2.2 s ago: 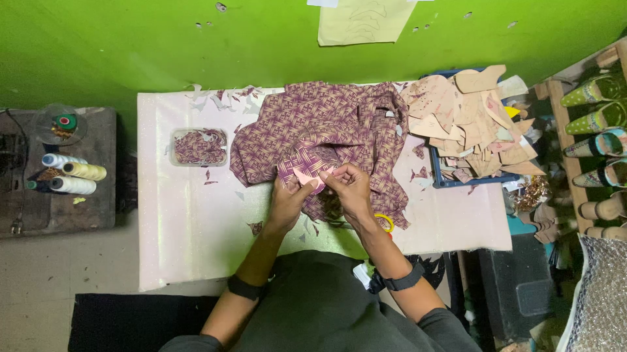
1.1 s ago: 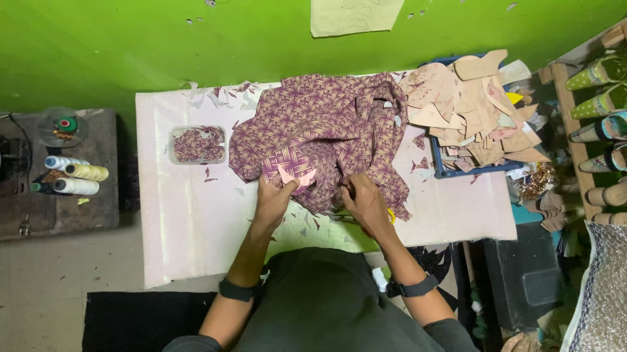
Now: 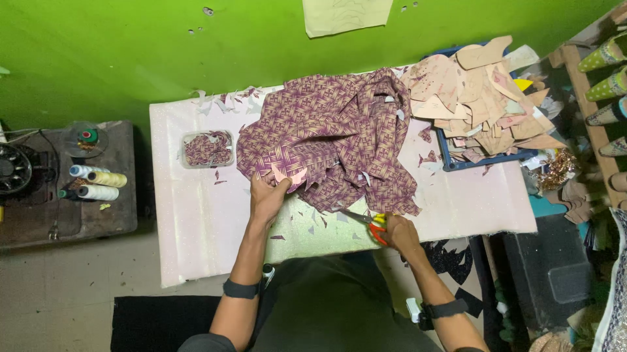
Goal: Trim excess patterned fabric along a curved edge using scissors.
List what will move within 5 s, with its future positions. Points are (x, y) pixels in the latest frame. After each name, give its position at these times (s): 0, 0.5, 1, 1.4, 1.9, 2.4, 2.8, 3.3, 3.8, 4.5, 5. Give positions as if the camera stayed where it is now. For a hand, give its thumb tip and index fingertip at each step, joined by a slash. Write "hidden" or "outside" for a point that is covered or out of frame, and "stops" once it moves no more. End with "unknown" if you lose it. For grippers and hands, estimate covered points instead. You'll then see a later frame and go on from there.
purple patterned fabric: (329, 140) (325, 140) (327, 139) (328, 139) (326, 139) (326, 138) (327, 138) (323, 143) (329, 140) (335, 128) (337, 128)
scissors with orange and yellow handles: (370, 222) (333, 212) (318, 208) (312, 201) (313, 199) (314, 199) (316, 200) (325, 205) (331, 193) (345, 171) (347, 170)
left hand: (290, 179)/(290, 164) (287, 173)/(288, 160) (286, 172)/(288, 161) (290, 174)/(290, 161) (292, 176)/(292, 163) (294, 178)/(293, 164) (294, 178)/(290, 163) (282, 180)/(279, 163) (280, 183)/(268, 162) (288, 179)/(280, 155) (300, 184)/(286, 157)
right hand: (375, 230)/(386, 216) (357, 207)/(322, 237) (333, 199)/(302, 231) (327, 194)/(298, 221) (327, 195)/(305, 220) (329, 198)/(304, 216) (331, 200)/(311, 223) (343, 205)/(327, 226) (353, 192)/(334, 207) (361, 169)/(361, 180) (381, 163)/(358, 180)

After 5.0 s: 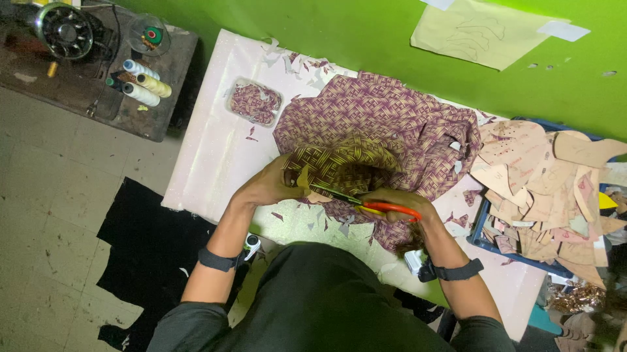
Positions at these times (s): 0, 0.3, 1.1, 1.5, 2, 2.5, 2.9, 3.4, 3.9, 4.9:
purple patterned fabric: (378, 153) (374, 164) (360, 190) (364, 186) (350, 178) (326, 184) (314, 194) (414, 282) stops
pink curved template with fabric backing: (310, 190) (310, 193) (318, 207) (327, 209) (329, 208) (330, 214) (326, 227) (305, 238) (281, 216) (605, 213)
scissors with orange and yellow handles: (362, 203) (364, 206) (358, 215) (357, 221) (342, 228) (330, 232) (329, 238) (342, 241) (369, 229) outside
left hand: (308, 194)/(311, 160) (308, 197)/(315, 158) (316, 212)/(326, 175) (323, 212)/(330, 174) (325, 210)/(329, 174) (326, 217)/(330, 176) (321, 231)/(334, 194) (297, 239)/(322, 205) (277, 221)/(287, 181) (606, 233)/(583, 177)
right hand: (395, 220)/(368, 215) (381, 225)/(379, 217) (368, 231)/(369, 225) (360, 238)/(359, 232) (362, 255)/(345, 242) (347, 267)/(326, 252) (341, 269)/(322, 255) (343, 260)/(342, 256) (349, 258)/(362, 251) (620, 222)/outside

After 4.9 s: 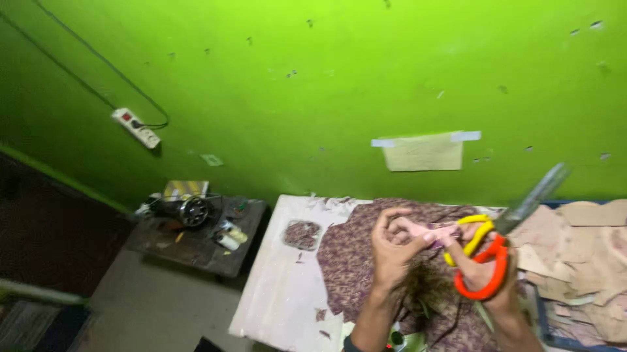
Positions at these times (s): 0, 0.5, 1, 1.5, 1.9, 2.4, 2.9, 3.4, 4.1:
pink curved template with fabric backing: (427, 233) (396, 248) (392, 242) (399, 251) (391, 251) (392, 247) (388, 252) (386, 259) (365, 267)
scissors with orange and yellow handles: (498, 231) (461, 252) (463, 246) (469, 251) (464, 251) (468, 254) (474, 266) (460, 269) (414, 327)
left hand: (423, 237)/(401, 212) (384, 250)/(384, 240) (382, 245)/(377, 241) (381, 241)/(379, 234) (385, 249)/(378, 234) (390, 252)/(384, 236) (382, 253)/(375, 237) (383, 260)/(376, 244) (357, 264)/(358, 249)
right hand: (445, 241)/(460, 240) (408, 256)/(426, 255) (410, 248)/(428, 245) (416, 250)/(435, 250) (414, 252)/(431, 254) (417, 250)/(437, 252) (428, 266)/(439, 267) (415, 271)/(430, 273) outside/(404, 332)

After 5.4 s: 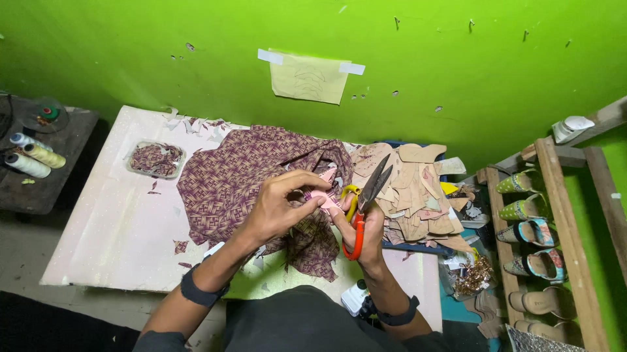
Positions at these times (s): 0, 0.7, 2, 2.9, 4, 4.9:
pink curved template with fabric backing: (326, 195) (316, 191) (320, 191) (325, 198) (319, 199) (316, 209)
scissors with orange and yellow handles: (361, 207) (360, 232) (349, 239) (351, 242) (348, 244) (350, 211)
left hand: (318, 199)/(325, 184) (308, 195)/(314, 177) (313, 196)/(321, 177) (322, 205)/(329, 181) (317, 210)/(307, 169) (308, 209)/(309, 199)
right hand: (333, 209)/(344, 208) (354, 245)/(351, 237) (353, 260)/(351, 253) (354, 268)/(351, 254) (344, 269)/(353, 254) (324, 218)/(336, 213)

